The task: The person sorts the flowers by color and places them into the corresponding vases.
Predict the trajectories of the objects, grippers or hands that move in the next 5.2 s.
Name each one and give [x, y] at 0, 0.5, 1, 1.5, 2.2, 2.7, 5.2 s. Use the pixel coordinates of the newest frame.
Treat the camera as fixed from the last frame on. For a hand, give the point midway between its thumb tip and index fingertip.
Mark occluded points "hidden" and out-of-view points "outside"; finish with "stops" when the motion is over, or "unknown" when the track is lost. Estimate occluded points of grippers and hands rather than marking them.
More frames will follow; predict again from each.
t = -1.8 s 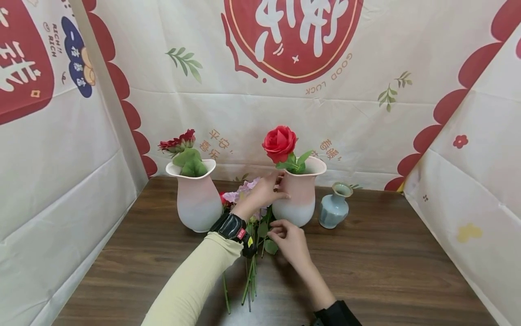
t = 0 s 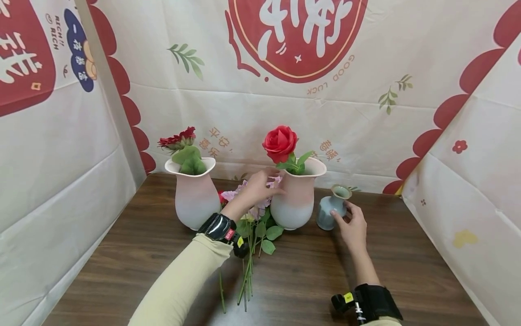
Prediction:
pink iris flower: [236, 193] [236, 193] [236, 193] [242, 193] [235, 172] [264, 178] hidden
left hand: [291, 181] [269, 195] [256, 232] [258, 233] [253, 218] [279, 219] unknown

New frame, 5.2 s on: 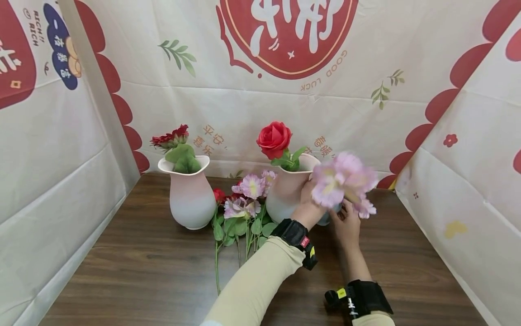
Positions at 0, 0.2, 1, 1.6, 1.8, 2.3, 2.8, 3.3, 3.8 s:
pink iris flower: [251, 186] [251, 186] [251, 186] [251, 186] [251, 186] [251, 186] [251, 187] [255, 181] [248, 175]

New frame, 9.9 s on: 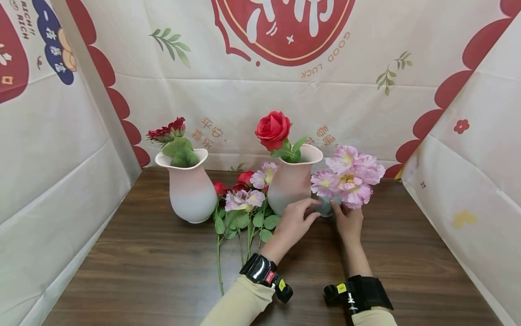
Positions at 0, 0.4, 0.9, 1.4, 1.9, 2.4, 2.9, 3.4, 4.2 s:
pink iris flower: [244, 199] [244, 199] [244, 199] [244, 199] [244, 199] [244, 200] [245, 195] [254, 184] [276, 191]
left hand: [330, 207] [314, 211] [286, 210] [264, 213] [258, 223] [258, 230] [257, 229] [263, 219] [279, 216]

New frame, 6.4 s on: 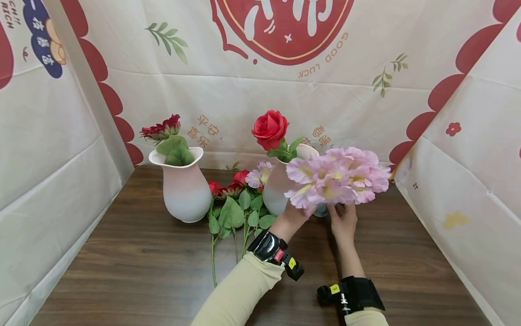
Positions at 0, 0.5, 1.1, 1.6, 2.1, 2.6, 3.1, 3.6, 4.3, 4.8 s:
pink iris flower: hidden hidden [338, 148] [341, 154] [350, 170] stops

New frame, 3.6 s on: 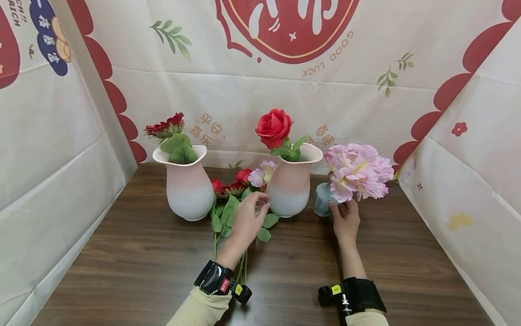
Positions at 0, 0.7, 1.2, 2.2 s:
pink iris flower: [262, 174] [262, 174] [264, 170] [252, 171]
left hand: [278, 201] [270, 209] [268, 208] [262, 208]

